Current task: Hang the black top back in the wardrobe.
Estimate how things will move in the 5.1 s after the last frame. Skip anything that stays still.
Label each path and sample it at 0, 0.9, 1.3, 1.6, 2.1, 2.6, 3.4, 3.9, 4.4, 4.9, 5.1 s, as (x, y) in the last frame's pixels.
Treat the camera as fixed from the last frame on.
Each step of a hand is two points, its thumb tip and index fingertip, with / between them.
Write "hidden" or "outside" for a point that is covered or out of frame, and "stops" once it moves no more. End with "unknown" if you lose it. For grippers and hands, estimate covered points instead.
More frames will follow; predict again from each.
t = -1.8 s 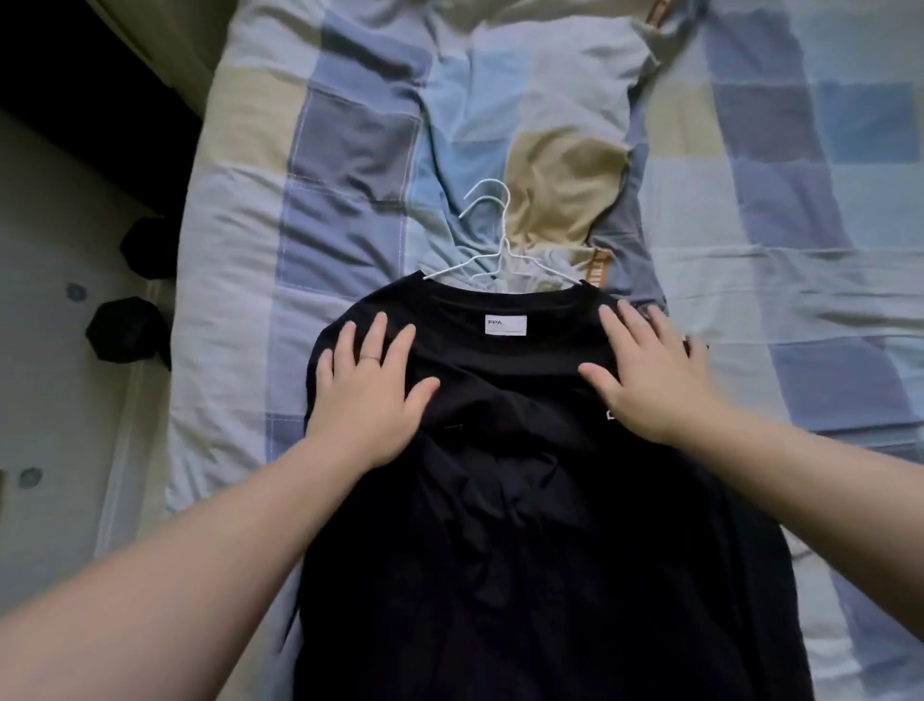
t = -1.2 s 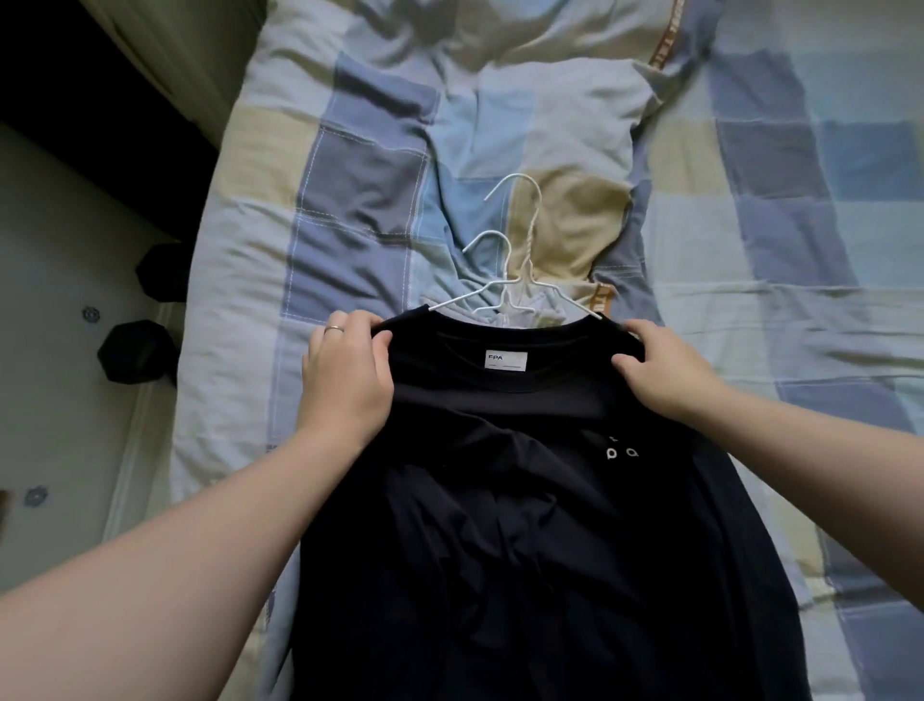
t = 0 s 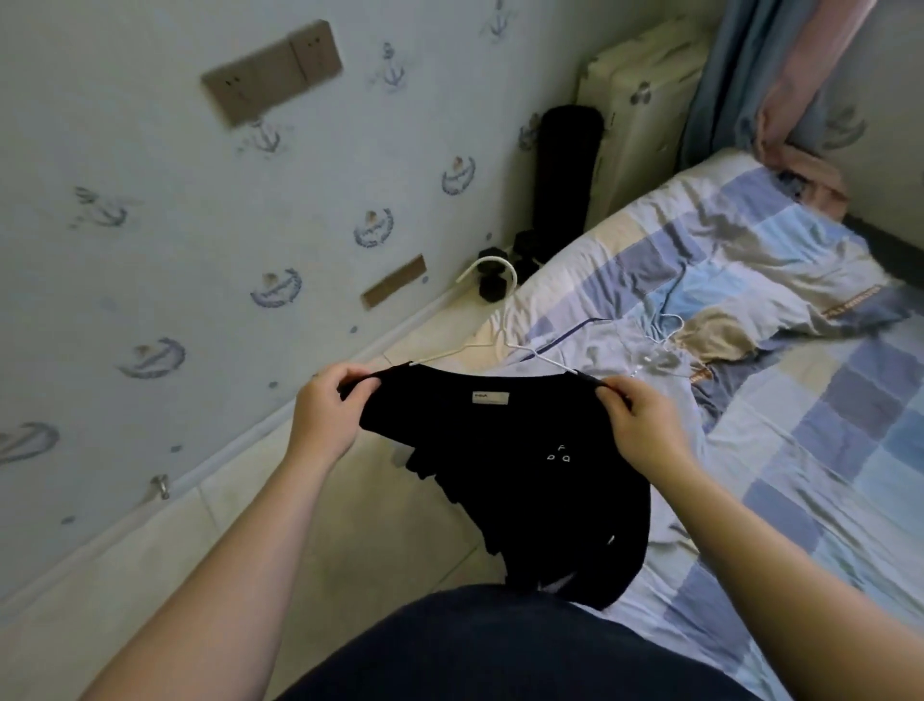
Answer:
black long-sleeve top on hanger: (513, 470) outside outside outside hidden hidden hidden hidden hidden hidden hidden
left hand: (372, 379)/(375, 378) outside unknown
right hand: (601, 390)/(591, 393) outside unknown

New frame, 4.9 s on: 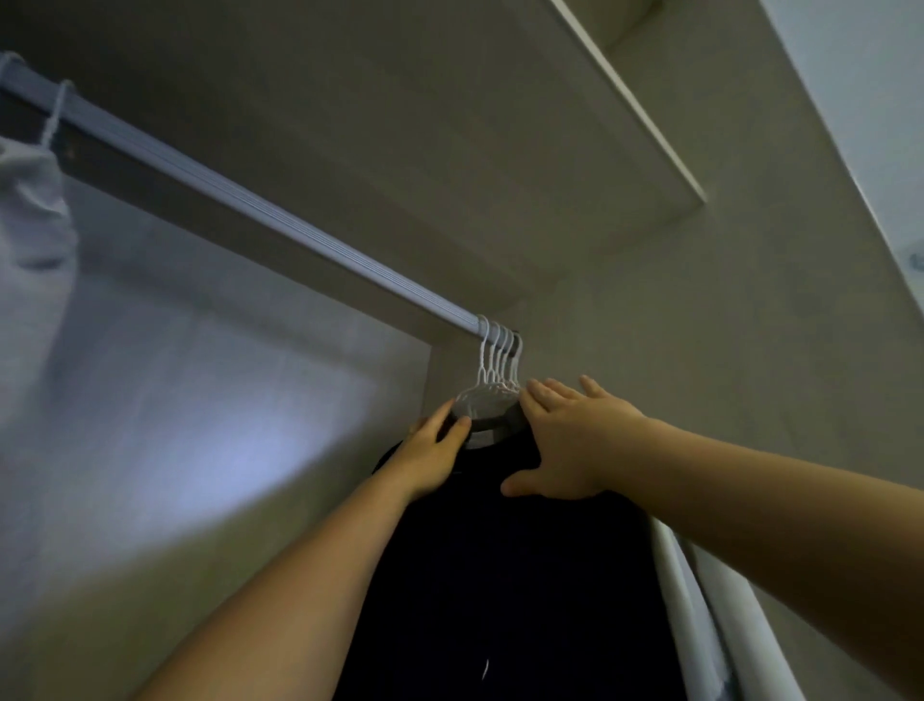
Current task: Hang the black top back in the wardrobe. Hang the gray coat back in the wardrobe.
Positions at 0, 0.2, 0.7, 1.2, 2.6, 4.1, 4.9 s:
black long-sleeve top on hanger: (505, 578) (528, 592) hidden hidden hidden hidden hidden
left hand: (469, 414)/(453, 395) (480, 419)/(464, 403) (493, 455)/(467, 414) unknown
right hand: (499, 483)/(518, 381) (503, 488)/(523, 388) (559, 498)/(571, 412) unknown

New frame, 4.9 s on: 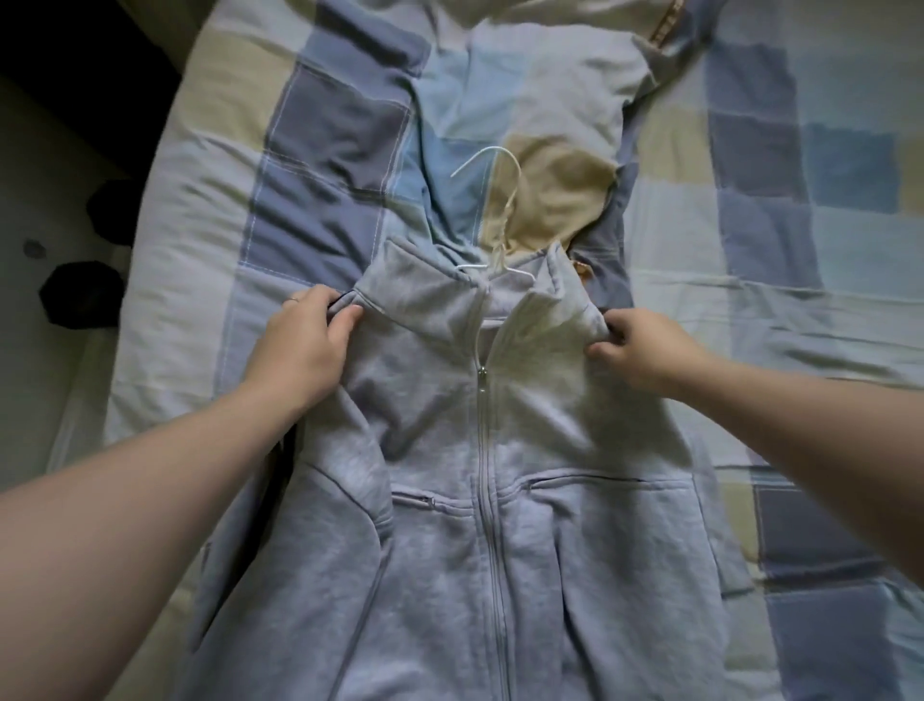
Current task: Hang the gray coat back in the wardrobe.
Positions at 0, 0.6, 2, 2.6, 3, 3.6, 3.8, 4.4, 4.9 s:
gray zip-up coat on hanger: (484, 506) outside hidden hidden hidden hidden hidden hidden hidden

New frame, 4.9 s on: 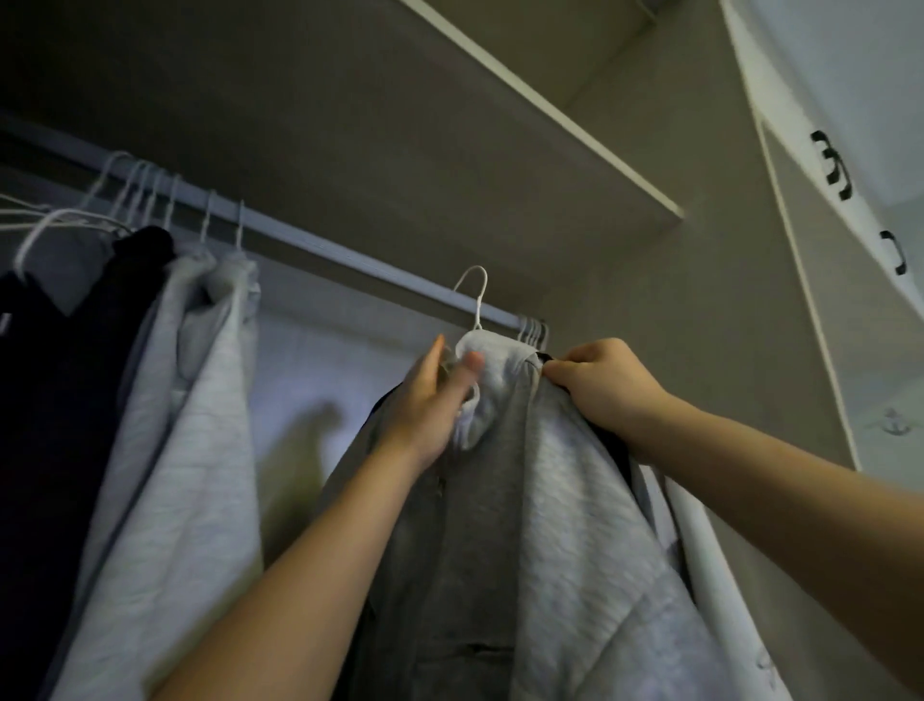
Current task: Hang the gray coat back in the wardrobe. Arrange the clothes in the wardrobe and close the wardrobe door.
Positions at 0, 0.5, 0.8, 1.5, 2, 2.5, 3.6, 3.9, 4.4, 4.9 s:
gray zip-up coat on hanger: (520, 542) (446, 480) (444, 471) (516, 496) (548, 506) (528, 532) (519, 524) stops
bunch of light gray and black tops on hangers: (159, 477) (159, 477) (159, 477) (159, 477) (159, 477) (159, 477) (193, 510) (260, 524) (311, 505) (305, 497)
bunch of trousers on white hangers: (22, 390) (22, 390) (22, 390) (22, 390) (22, 390) (22, 390) (22, 390) (22, 390) (32, 570) (102, 552)
left hand: (479, 344)/(459, 342) (447, 324)/(424, 324) (439, 334)/(421, 341) (509, 374)/(462, 365) (540, 394)/(501, 374) (525, 413)/(491, 382) (205, 318)/(170, 298) (294, 352)/(278, 343) (177, 299)/(125, 265) (212, 308)/(206, 320)
right hand: (545, 367)/(556, 397) (479, 316)/(488, 327) (477, 332)/(483, 339) (530, 391)/(508, 358) (540, 440)/(543, 372) (541, 424)/(542, 368) (297, 327)/(289, 321) (318, 297)/(297, 318) (318, 286)/(332, 310) (340, 345)/(326, 324)

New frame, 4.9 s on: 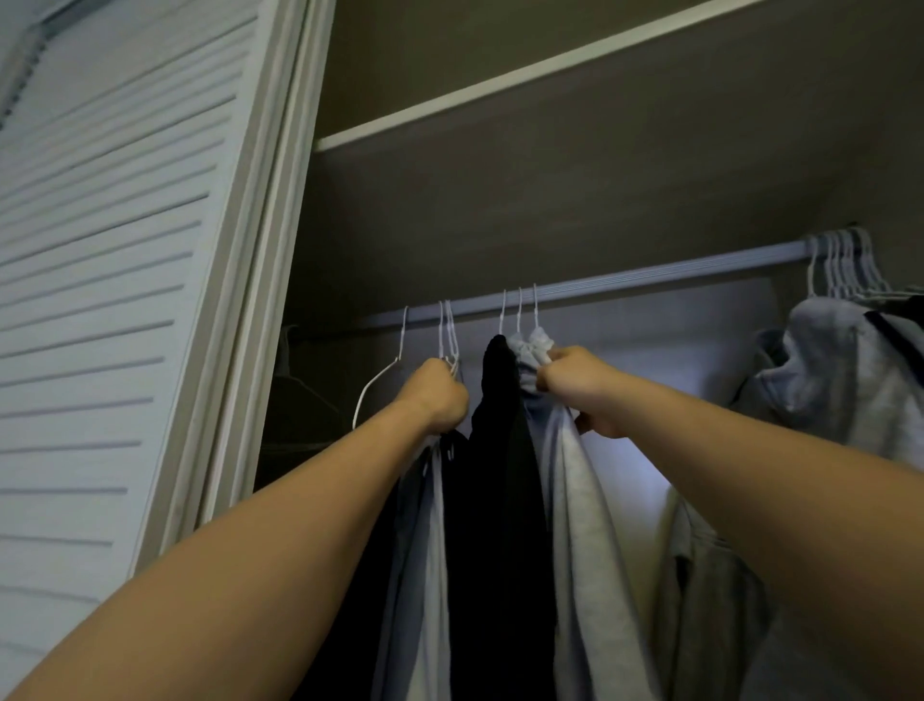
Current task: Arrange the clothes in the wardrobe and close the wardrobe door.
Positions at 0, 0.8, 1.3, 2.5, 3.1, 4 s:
bunch of light gray and black tops on hangers: (549, 520) (591, 514) (582, 513) (587, 602) (495, 542) (495, 542)
bunch of trousers on white hangers: (419, 564) (456, 561) (469, 552) (408, 699) outside outside
white louvered sliding wardrobe door: (94, 332) (94, 332) (94, 332) (94, 332) (94, 332) outside
left hand: (452, 389)/(457, 397) (402, 385)/(419, 398) (476, 385)/(485, 391) (458, 445)/(447, 421) (91, 510)/(117, 425) (54, 655)/(72, 511)
right hand: (542, 383)/(533, 368) (570, 376)/(550, 372) (547, 379)/(523, 373) (556, 421)/(538, 436) (198, 607)/(168, 499) outside/(113, 524)

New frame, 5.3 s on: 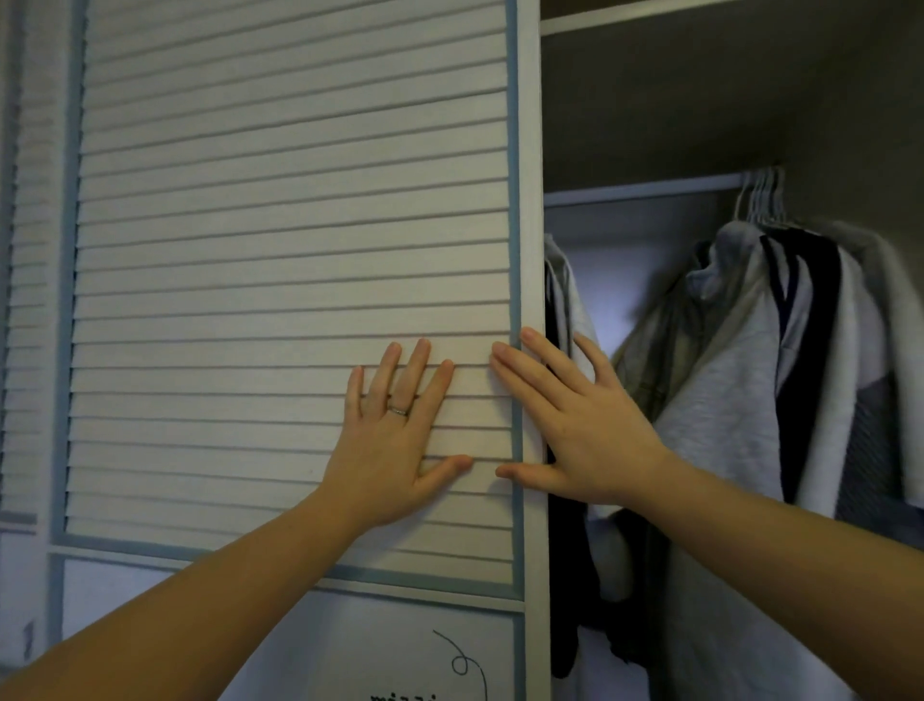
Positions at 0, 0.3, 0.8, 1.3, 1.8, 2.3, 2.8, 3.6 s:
white louvered sliding wardrobe door: (296, 332) (334, 344) (436, 354) (527, 357) (598, 348) (613, 352) (600, 378) (600, 378)
left hand: (468, 453)/(442, 366) (527, 457)/(504, 368) (650, 461)/(627, 370) (792, 467)/(763, 370) (919, 475)/(880, 367) outside/(917, 367) outside/(909, 372) outside/(785, 700)
right hand: (497, 458)/(504, 354) (569, 460)/(572, 356) (706, 465)/(710, 365) (856, 477)/(857, 367) outside outside outside outside

